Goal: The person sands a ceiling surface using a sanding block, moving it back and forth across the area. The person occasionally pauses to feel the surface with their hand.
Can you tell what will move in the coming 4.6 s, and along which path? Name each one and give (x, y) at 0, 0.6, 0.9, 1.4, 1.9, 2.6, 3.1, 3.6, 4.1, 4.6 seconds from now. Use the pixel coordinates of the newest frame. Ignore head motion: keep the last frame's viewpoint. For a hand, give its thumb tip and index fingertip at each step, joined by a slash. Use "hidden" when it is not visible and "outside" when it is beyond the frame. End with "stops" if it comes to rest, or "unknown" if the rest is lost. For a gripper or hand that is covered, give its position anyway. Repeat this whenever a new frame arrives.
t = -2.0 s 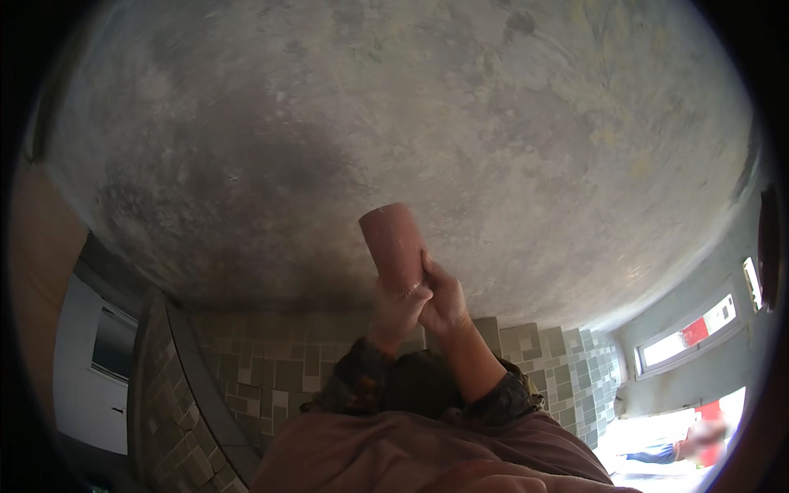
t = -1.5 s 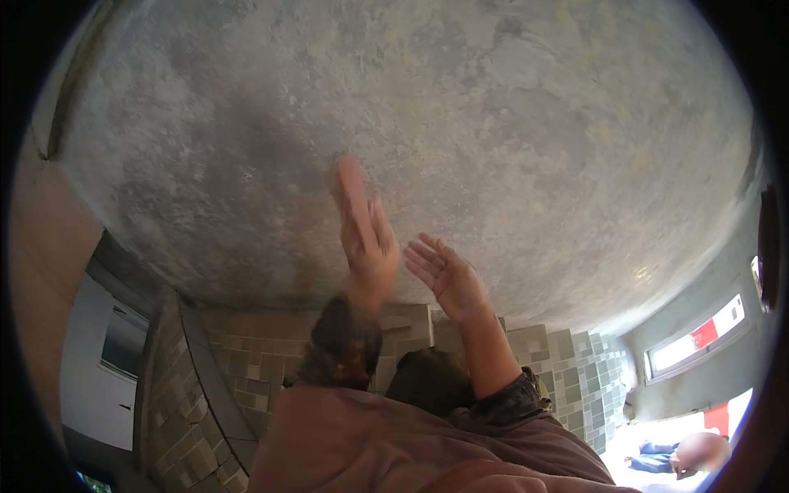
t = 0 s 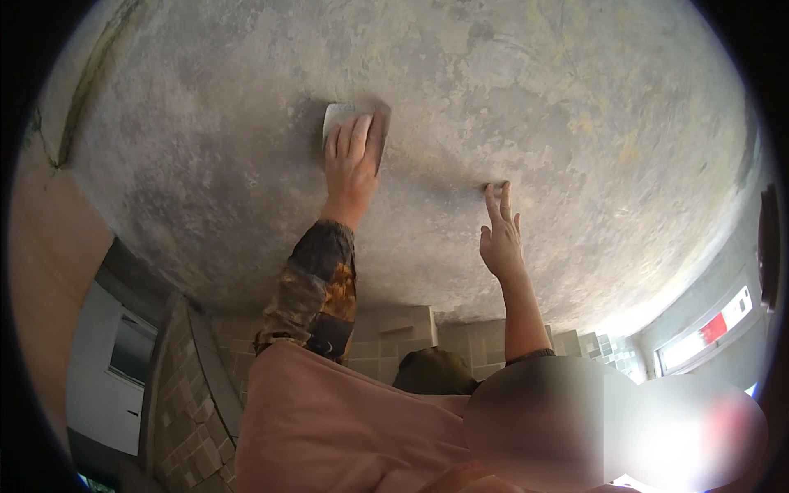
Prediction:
folded reddish-brown sandpaper: (357, 129) (364, 133) (363, 129) (361, 136) (357, 130) (352, 130) (350, 131) (346, 155) (413, 256) (402, 273)
left hand: (372, 148)/(380, 119) (371, 161)/(384, 132) (373, 152)/(382, 126) (371, 151)/(380, 123) (367, 153)/(373, 130) (363, 154)/(368, 133) (359, 154)/(365, 131) (366, 176)/(368, 142) (406, 266)/(409, 241) (405, 296)/(399, 257)

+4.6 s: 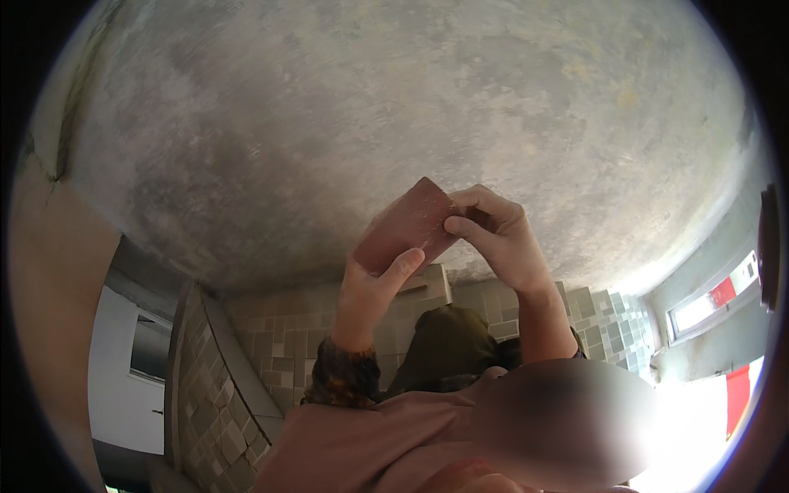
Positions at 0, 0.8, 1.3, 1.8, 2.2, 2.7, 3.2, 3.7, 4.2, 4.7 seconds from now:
folded reddish-brown sandpaper: (409, 227) (426, 240) (424, 235) (340, 36) (428, 86) (463, 80) (498, 24) (536, 60) (526, 169) (509, 205)
left hand: (415, 251)/(405, 211) (397, 270)/(396, 223) (415, 265)/(415, 236) (350, 56)/(336, 14) (432, 99)/(439, 63) (467, 99)/(480, 66) (504, 52)/(521, 18) (522, 83)/(554, 55) (509, 172)/(543, 160) (494, 205)/(526, 195)
right hand: (448, 221)/(440, 203) (456, 238)/(439, 211) (452, 227)/(433, 205) (468, 203)/(463, 186) (451, 215)/(445, 203) (458, 218)/(450, 206) (463, 222)/(454, 214) (463, 254)/(459, 248) (460, 277)/(463, 275) (458, 279)/(462, 278)

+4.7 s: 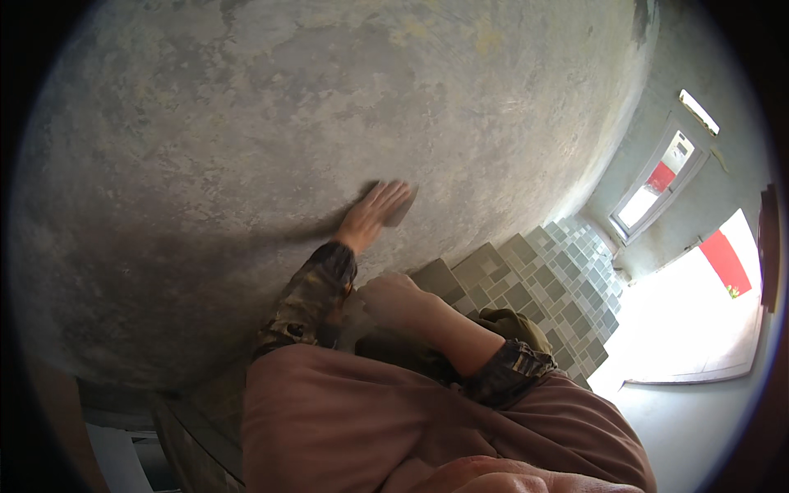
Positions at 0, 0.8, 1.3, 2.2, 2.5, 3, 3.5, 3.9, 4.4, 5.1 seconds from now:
folded reddish-brown sandpaper: (396, 205) (329, 214) (318, 221) (205, 174) (255, 211) (232, 184) (181, 140) (177, 98) (247, 84) (299, 52)
left hand: (381, 211)/(409, 188) (320, 231)/(335, 199) (313, 237)/(319, 201) (232, 186)/(208, 157) (264, 219)/(251, 188) (250, 192)/(230, 157) (216, 137)/(183, 105) (212, 110)/(184, 72) (271, 105)/(262, 60) (313, 73)/(307, 28)
right hand: (368, 310)/(373, 305) (361, 321)/(365, 315) (358, 322)/(361, 315) (360, 318)/(361, 312) (359, 316)/(360, 312) (357, 316)/(358, 309) (357, 315)/(356, 307) (359, 315)/(359, 307) stops

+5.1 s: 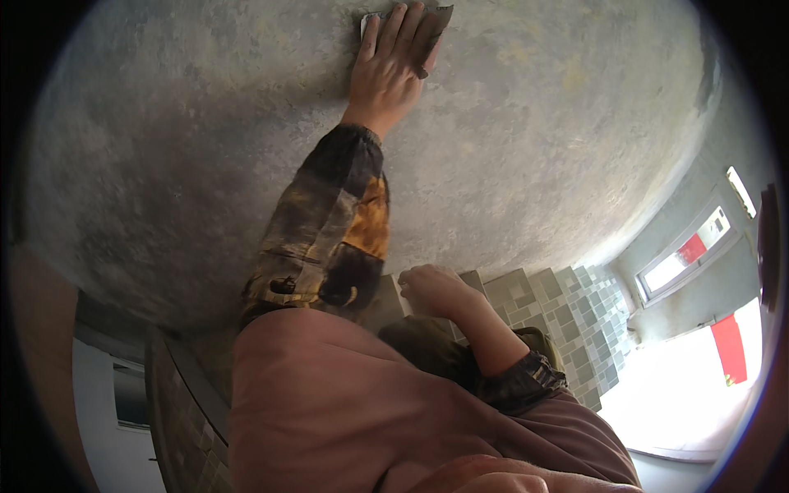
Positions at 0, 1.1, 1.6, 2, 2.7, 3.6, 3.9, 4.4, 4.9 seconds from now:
folded reddish-brown sandpaper: (418, 38) (323, 169) (314, 215) (297, 224) (264, 270) (331, 284) (330, 287) (329, 289) (338, 289)
left hand: (424, 62)/(431, 19) (343, 188)/(333, 160) (334, 223)/(316, 197) (315, 222)/(284, 198) (278, 249)/(263, 251) (331, 280)/(332, 281) (318, 278)/(321, 277) (320, 284)/(326, 285) (327, 285)/(335, 279)
right hand: (407, 297)/(405, 287) (405, 294)/(408, 290) (401, 299)/(404, 293) (399, 298)/(404, 292) (418, 286)/(417, 276) (442, 282)/(443, 276) (447, 281)/(448, 275) (433, 284)/(434, 274) (427, 284)/(432, 278)

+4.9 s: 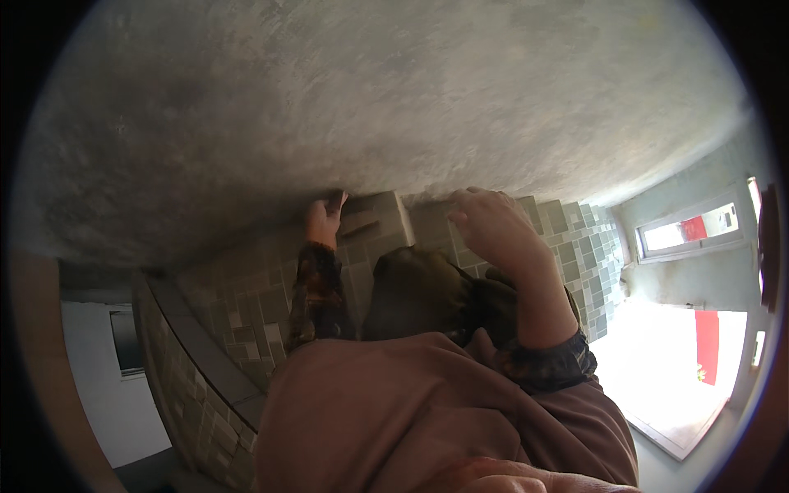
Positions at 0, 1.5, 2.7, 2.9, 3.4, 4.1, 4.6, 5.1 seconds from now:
folded reddish-brown sandpaper: (335, 203) (372, 196) (426, 181) (409, 188) (396, 184) (399, 183) (409, 187) (411, 180)
left hand: (323, 199)/(331, 192) (360, 184)/(366, 185) (429, 185)/(429, 188) (411, 182)/(411, 188) (371, 179)/(390, 172) (375, 180)/(392, 171) (386, 184)/(393, 178) (396, 180)/(403, 175)
right hand: (453, 219)/(457, 210) (424, 236)/(407, 208) (416, 184)/(427, 188) (414, 185)/(413, 193) (397, 177)/(399, 179) (400, 175)/(398, 174) (423, 175)/(416, 176) (417, 165)/(407, 170)

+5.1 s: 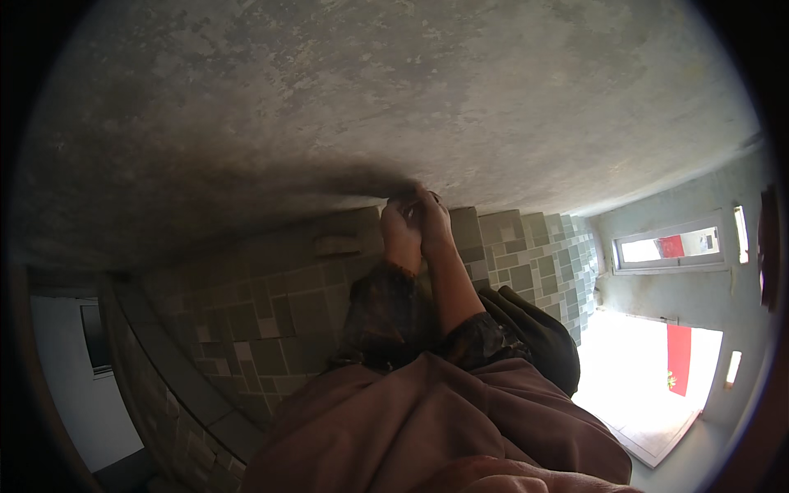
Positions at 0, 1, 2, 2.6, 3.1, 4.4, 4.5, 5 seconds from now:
folded reddish-brown sandpaper: (414, 201) (420, 200) (423, 211) (426, 218) (433, 217) (442, 220) (442, 221) (451, 221)
left hand: (397, 199)/(404, 193) (334, 186)/(344, 182) (366, 170)/(355, 172) (387, 168)/(361, 175) unknown
right hand: (423, 188)/(411, 191) (408, 197)/(410, 184) (416, 209)/(416, 200) (419, 212)/(425, 203) (427, 213)/(438, 202) (436, 219)/(444, 208) stops

